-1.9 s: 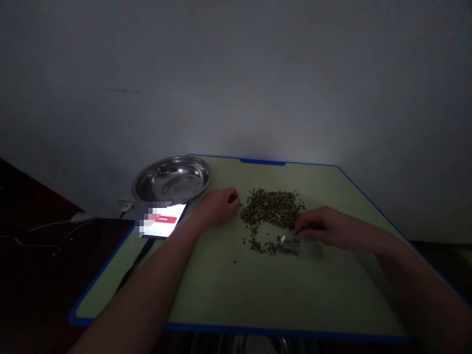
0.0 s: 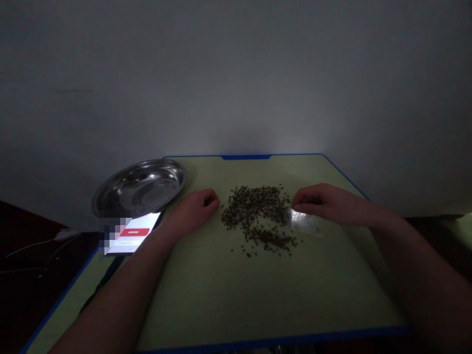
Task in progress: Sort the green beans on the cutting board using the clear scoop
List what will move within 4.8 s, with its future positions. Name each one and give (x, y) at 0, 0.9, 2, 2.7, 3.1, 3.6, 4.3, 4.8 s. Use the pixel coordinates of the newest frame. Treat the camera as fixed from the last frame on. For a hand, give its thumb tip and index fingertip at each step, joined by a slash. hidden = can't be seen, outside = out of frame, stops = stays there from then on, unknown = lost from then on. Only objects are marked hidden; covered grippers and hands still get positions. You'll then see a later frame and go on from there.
clear semicircular plastic scoop: (301, 221) (275, 248) (247, 274) (261, 322) (260, 303) (265, 295) (265, 312) (329, 218)
right hand: (292, 209)/(297, 216) (273, 235)/(278, 240) (244, 257)/(241, 260) (258, 306)/(261, 308) (260, 288)/(264, 291) (262, 280)/(264, 283) (263, 295)/(269, 298) (329, 212)/(331, 216)

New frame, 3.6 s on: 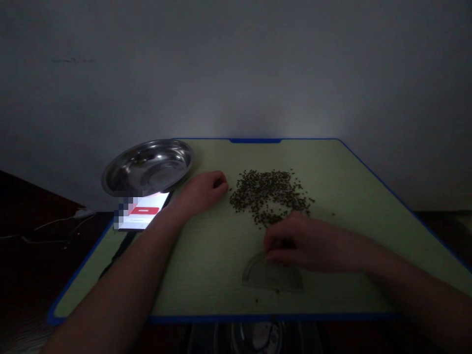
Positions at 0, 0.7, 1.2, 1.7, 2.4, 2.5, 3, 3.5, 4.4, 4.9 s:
clear semicircular plastic scoop: (272, 274) (274, 289) (343, 204) (302, 233) (341, 201) (345, 207) (286, 196) (295, 177) (273, 184) (289, 165)
pile of green beans: (268, 195) (268, 195) (268, 195) (264, 195) (266, 192) (266, 192) (259, 192) (259, 191) (257, 190) (262, 189)
right hand: (270, 260)/(271, 264) (272, 274)/(277, 277) (343, 198)/(344, 202) (296, 220)/(294, 222) (347, 191)/(344, 193) (348, 200)/(346, 202) (280, 191)/(281, 190) (287, 179)/(290, 181) (269, 180)/(273, 184) (294, 162)/(292, 165)

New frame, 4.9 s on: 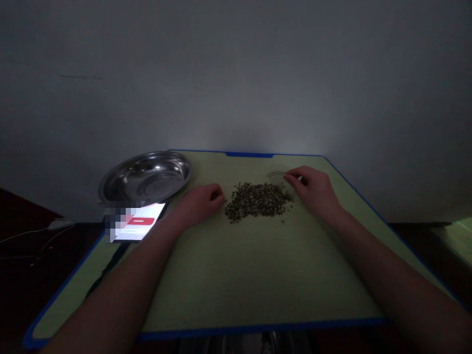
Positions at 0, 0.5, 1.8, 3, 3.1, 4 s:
clear semicircular plastic scoop: (281, 179) (296, 176) (260, 198) (286, 228) (281, 233) (283, 236)
pile of green beans: (257, 201) (257, 201) (253, 213) (259, 206) stops
right hand: (285, 177)/(284, 180) (299, 173)/(296, 173) (266, 194)/(255, 197) (279, 220)/(274, 225) (277, 225)/(270, 229) (275, 224)/(272, 227)

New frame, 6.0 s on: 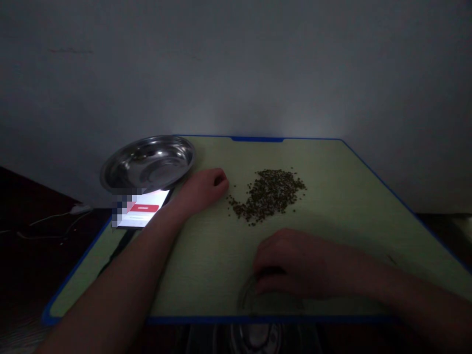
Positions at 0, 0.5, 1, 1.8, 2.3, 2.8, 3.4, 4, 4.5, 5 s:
clear semicircular plastic scoop: (269, 299) (268, 306) (271, 303) (270, 310) (269, 221) (273, 200) (288, 180) (217, 135) (226, 171) (241, 208)
pile of green beans: (270, 194) (270, 194) (270, 194) (270, 194) (270, 194) (265, 187) (269, 186) (234, 177) (234, 177) (263, 181)
left hand: (227, 183)/(224, 189) (226, 183)/(224, 189) (228, 182)/(224, 189) (227, 183)/(224, 188) (226, 183)/(224, 190) (225, 183)/(223, 189) (224, 181)/(222, 187) (218, 182)/(218, 189) (213, 166)/(212, 178) (214, 166)/(212, 177)
right hand: (258, 294)/(263, 293) (258, 303)/(263, 305) (263, 298)/(270, 298) (258, 306)/(260, 305) (264, 213)/(264, 217) (270, 191)/(272, 194) (287, 170)/(289, 176) (220, 139)/(221, 133) (229, 169)/(226, 173) (257, 205)/(243, 213)

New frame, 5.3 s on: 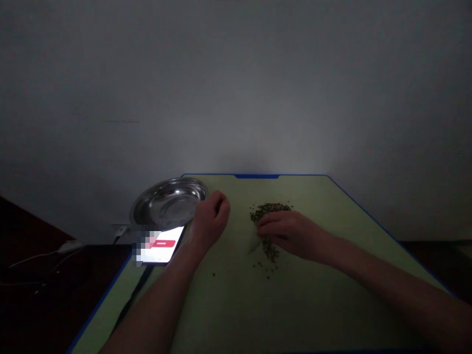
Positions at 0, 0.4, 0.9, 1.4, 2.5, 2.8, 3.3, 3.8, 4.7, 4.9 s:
clear semicircular plastic scoop: (255, 241) (201, 265) (252, 270) (283, 244) (309, 267) (314, 276) (313, 289) (308, 302) (313, 322) (311, 302)
pile of green beans: (269, 222) (279, 222) (279, 222) (274, 223) (279, 223) stops
left hand: (225, 202)/(224, 211) (224, 201)/(222, 209) (228, 203)/(226, 211) (230, 205)/(228, 213) (237, 209)/(234, 217) stops
right hand: (266, 234)/(254, 240) (219, 262)/(215, 264) (261, 269)/(256, 276) (286, 239)/(275, 233) (300, 258)/(298, 264) (306, 266)/(303, 274) (307, 272)/(305, 279) (300, 286)/(304, 293) (306, 309)/(310, 316) (303, 284)/(310, 293)

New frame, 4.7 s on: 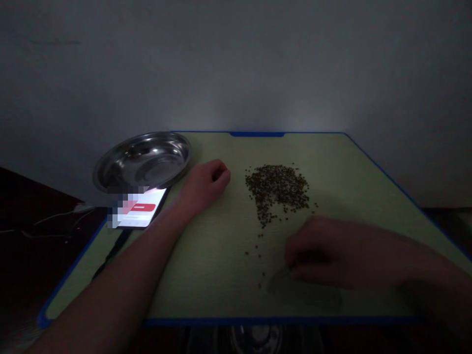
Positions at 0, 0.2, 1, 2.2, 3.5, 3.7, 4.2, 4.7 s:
clear semicircular plastic scoop: (304, 291) (303, 270) (287, 271) (294, 236) (268, 286) (271, 302) (280, 276) (293, 230)
right hand: (297, 278)/(300, 284) (296, 253)/(303, 261) (278, 261)/(280, 267) (284, 219)/(292, 228) (259, 271)/(263, 275) (262, 289)/(266, 293) (271, 265)/(276, 269) (283, 218)/(290, 224)

